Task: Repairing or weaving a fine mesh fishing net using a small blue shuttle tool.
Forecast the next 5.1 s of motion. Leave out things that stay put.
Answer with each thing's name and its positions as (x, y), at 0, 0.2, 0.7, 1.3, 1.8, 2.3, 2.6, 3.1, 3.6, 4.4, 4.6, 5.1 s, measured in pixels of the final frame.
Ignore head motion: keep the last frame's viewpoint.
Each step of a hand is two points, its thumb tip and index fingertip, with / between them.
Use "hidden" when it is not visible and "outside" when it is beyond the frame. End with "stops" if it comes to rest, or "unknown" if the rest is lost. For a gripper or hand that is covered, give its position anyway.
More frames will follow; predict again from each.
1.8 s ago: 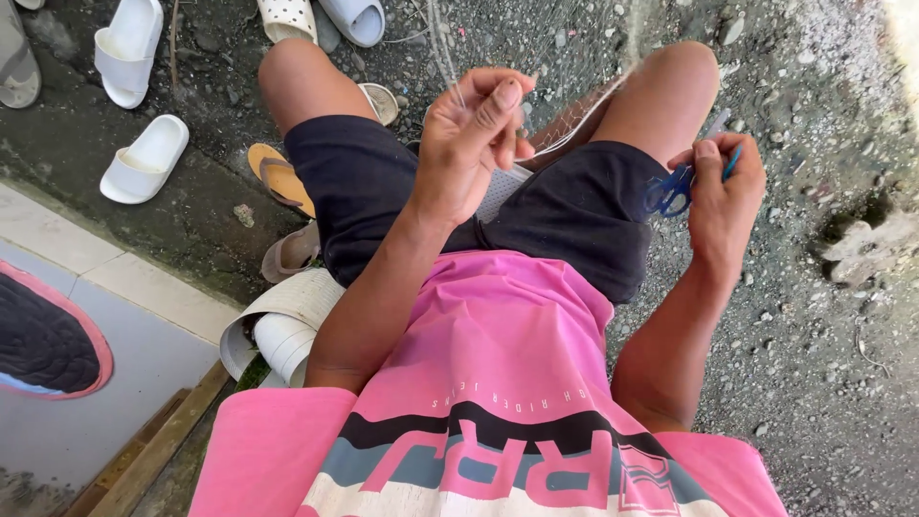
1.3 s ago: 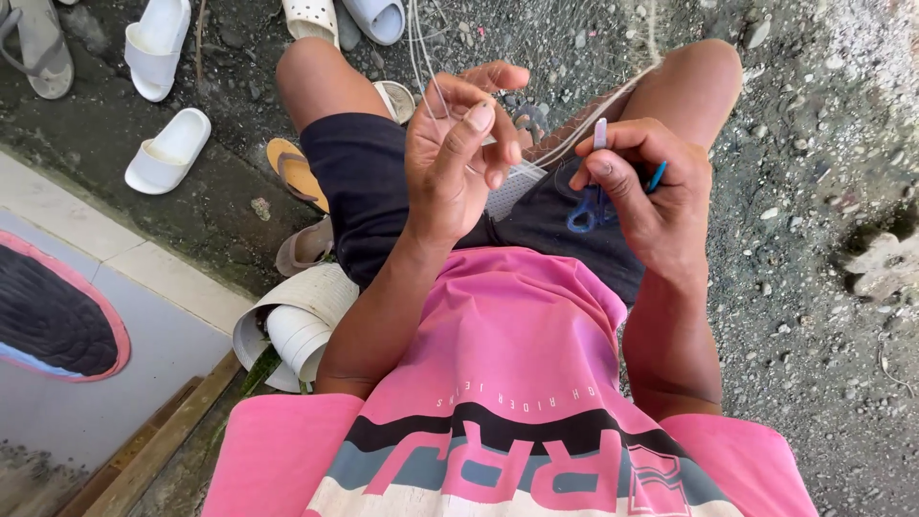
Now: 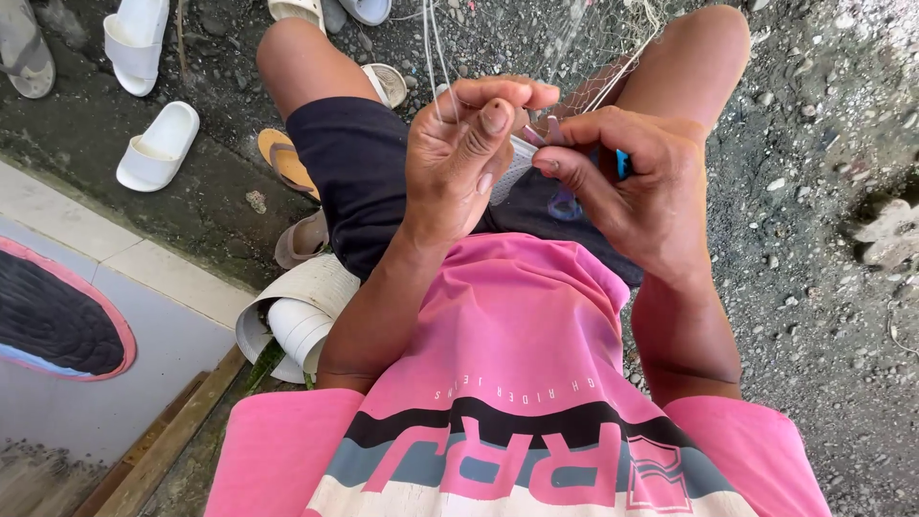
blue-handled scissors: (557, 158) (561, 176) (557, 173) (591, 170) (584, 152) (580, 151) (594, 141) (542, 114) (558, 94) (559, 99) (560, 96) (721, 99)
small blue net shuttle: (622, 164) (625, 169) (612, 175) (670, 186) (653, 192) (628, 208) (663, 183) (625, 132) (635, 99) (621, 113) (621, 112) (778, 44)
fine mesh fishing net with white cord: (589, 86) (596, 85) (593, 82) (584, 84) (591, 91) (593, 101) (551, 124) (555, 90) (536, 121) (541, 139) (543, 139) (533, 115)
left hand: (501, 111)/(522, 96) (511, 119)/(535, 107) (515, 118)/(537, 104) (545, 137)/(561, 132) (548, 144)/(572, 139) (550, 149)/(567, 141) (480, 113)/(486, 96) (473, 83)/(477, 71) (510, 94)/(514, 90) (517, 84)/(527, 80) (515, 82)/(528, 82) (422, 42)/(457, 48)
right hand: (536, 157)/(554, 149) (545, 149)/(551, 150) (543, 152)/(543, 141) (570, 175)/(597, 160) (572, 162)/(592, 147) (587, 157)/(586, 151) (584, 148)/(588, 139) (529, 132)/(544, 117) (541, 109)/(561, 94) (567, 105)/(563, 90) (574, 99)/(565, 92) (729, 20)/(715, 67)

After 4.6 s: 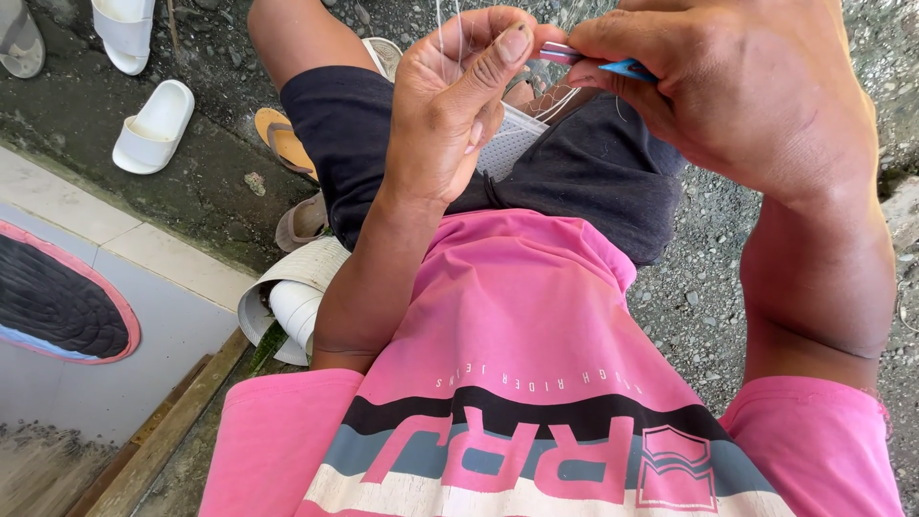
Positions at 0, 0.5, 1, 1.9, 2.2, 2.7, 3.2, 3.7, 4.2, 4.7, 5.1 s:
blue-handled scissors: (564, 55) (736, 61) (710, 82) (732, 55) stops
small blue net shuttle: (630, 70) outside (756, 59) hidden hidden outside (749, 158) (736, 148) (706, 127) (722, 124) (611, 156)
fine mesh fishing net with white cord: (546, 101) (536, 74) (508, 25) (524, 11) (521, 25) (609, 7) (568, 14) (558, 20) (562, 26) (566, 46) (580, 43)
left hand: (516, 35)/(530, 37) outside outside outside outside (553, 120)/(538, 47) (480, 74)/(467, 9) (480, 64)/(466, 7) (499, 90)/(475, 32) (501, 92)/(491, 31) (513, 104)/(506, 42)
right hand: (580, 57)/(570, 49) outside/(731, 26) (726, 47)/(738, 36) (851, 449)/(851, 425) unknown

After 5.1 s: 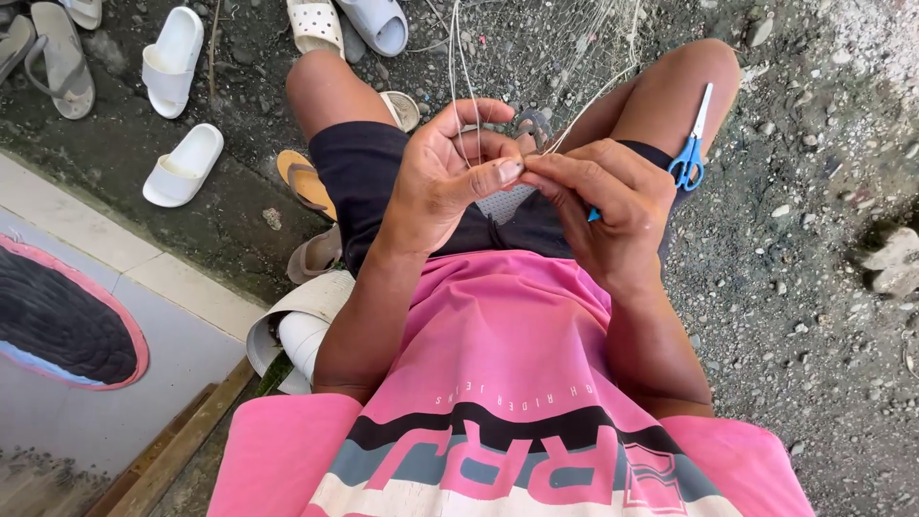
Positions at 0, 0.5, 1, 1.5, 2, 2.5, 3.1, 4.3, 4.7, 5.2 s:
small blue net shuttle: (595, 214) (585, 183) (627, 207) (637, 200) (628, 205) (640, 199) (614, 195) (543, 258) (571, 194) (633, 265)
fine mesh fishing net with white cord: (567, 122) (589, 97) (605, 119) (597, 128) (598, 128) (586, 132) (578, 136) (603, 129) (589, 135) (568, 137)
left hand: (512, 168)/(507, 116) (509, 107)/(519, 105) (531, 151)/(538, 136) (548, 185)/(556, 162) (550, 170)/(554, 154) (551, 184)/(545, 151) (534, 165)/(542, 162) (538, 178)/(542, 176) (536, 179)/(540, 180) (518, 175)/(519, 172)
right hand: (532, 168)/(532, 159) (544, 172)/(542, 174) (585, 181)/(579, 175) (593, 167)/(590, 166) (585, 170)/(583, 172) (592, 168)/(591, 167) (576, 176)/(574, 160) (539, 275)/(555, 262) (556, 210)/(596, 177) (605, 245)/(597, 239)

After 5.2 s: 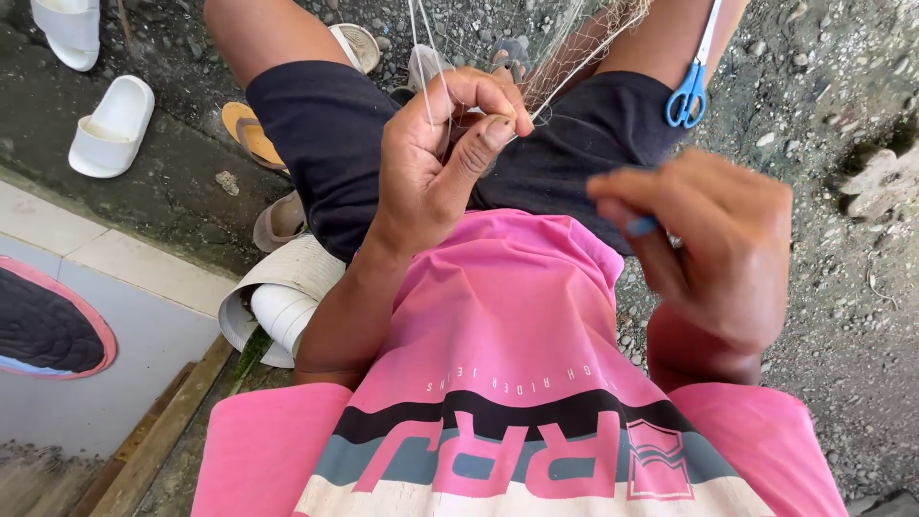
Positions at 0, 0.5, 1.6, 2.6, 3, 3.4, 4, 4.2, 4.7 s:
small blue net shuttle: (643, 225) (733, 239) (529, 166) (589, 254) (612, 286) (795, 283) (751, 28) (610, 58) (565, 62)
fine mesh fishing net with white cord: (567, 65) (548, 61) (598, 66) (608, 47) (565, 58) (554, 65) (570, 72) (564, 74) (564, 91)
left hand: (503, 119)/(504, 116) (484, 105)/(486, 102) (461, 163)/(489, 96) (522, 137)/(552, 86) (512, 124)/(533, 105) (504, 116)/(527, 107) (484, 98)/(503, 94) (484, 99)/(498, 94) (485, 97)/(493, 97)
right hand: (611, 203)/(600, 195) (668, 221)/(702, 164) (551, 169)/(510, 157) (447, 394)/(441, 401) (569, 265)/(552, 258) (732, 297)/(702, 264) (748, 48)/(718, 29) (638, 45)/(617, 32) (575, 50)/(593, 48)

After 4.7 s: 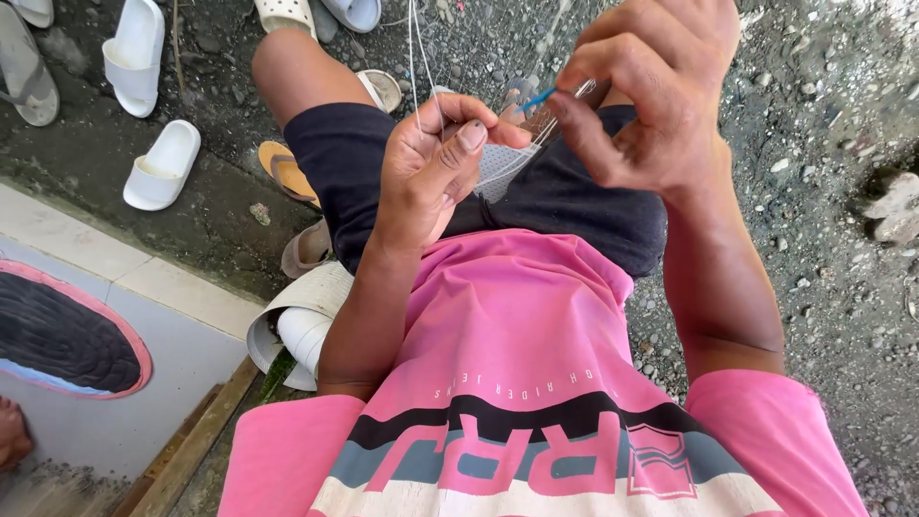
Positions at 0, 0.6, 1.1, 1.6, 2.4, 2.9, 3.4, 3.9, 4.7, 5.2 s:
small blue net shuttle: (543, 98) (642, 154) (539, 122) (544, 105) (539, 127) (598, 137) (506, 268) (523, 282) (514, 78) (509, 93)
fine mesh fishing net with white cord: (546, 122) (538, 83) (566, 81) (530, 121) (512, 123) (541, 75) (524, 88) (528, 102) (495, 112) (497, 114)
left hand: (478, 129)/(486, 129) (479, 141)/(454, 121) (462, 163)/(447, 121) (470, 141)/(468, 117) (472, 144)/(476, 119) (461, 110)/(456, 106) (461, 122)/(457, 121) (468, 130)/(463, 134) (449, 99)/(450, 122) (453, 94)/(454, 121)
right hand: (549, 87)/(566, 85) (597, 232)/(625, 168) (548, 127)/(533, 122) (552, 117)/(562, 103) (538, 127)/(547, 116) (563, 165)/(590, 110) (503, 237)/(477, 222) (519, 254)/(479, 238) (513, 68)/(526, 71) (510, 92)/(513, 76)

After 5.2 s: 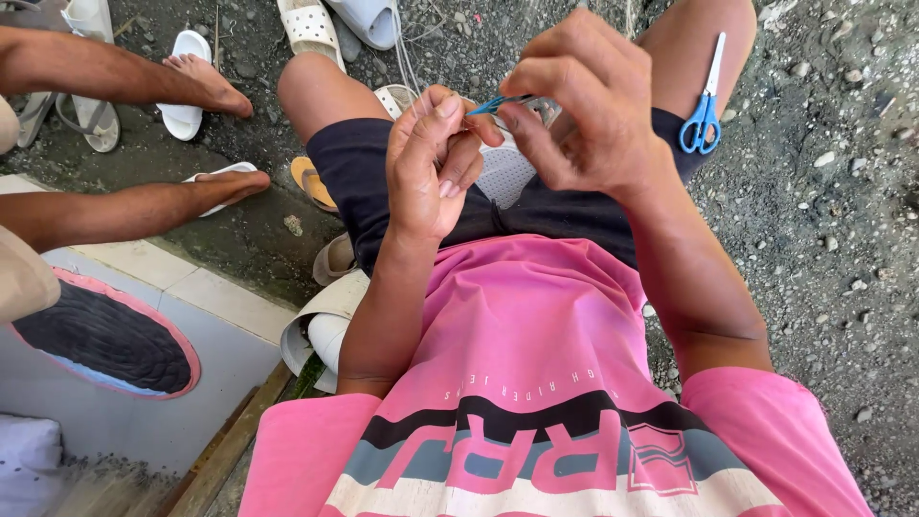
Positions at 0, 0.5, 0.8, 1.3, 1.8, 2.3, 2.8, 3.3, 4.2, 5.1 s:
small blue net shuttle: (500, 102) (591, 178) (504, 295) (553, 260) (536, 257) (571, 129) (454, 160) (549, 202) (448, 149) (473, 138)
fine mesh fishing net with white cord: (495, 122) (525, 91) (519, 96) (529, 103) (529, 97) (506, 101) (492, 92) (507, 86) (481, 98) (491, 93)
left hand: (452, 106)/(455, 131) (439, 106)/(437, 127) (439, 117)/(429, 131) (447, 133)/(423, 126) (457, 111)/(471, 116) (414, 122)/(425, 130) (436, 143)/(449, 142) (461, 169)/(422, 126) (392, 118)/(444, 143) (430, 149)/(445, 125)
right hand: (500, 101)/(504, 85) (561, 231)/(567, 159) (507, 260)/(468, 244) (503, 260)/(479, 230) (495, 262)/(471, 231) (584, 136)/(567, 95) (462, 170)/(453, 134) (533, 245)/(545, 191) (456, 145)/(476, 132) (501, 128)/(497, 128)

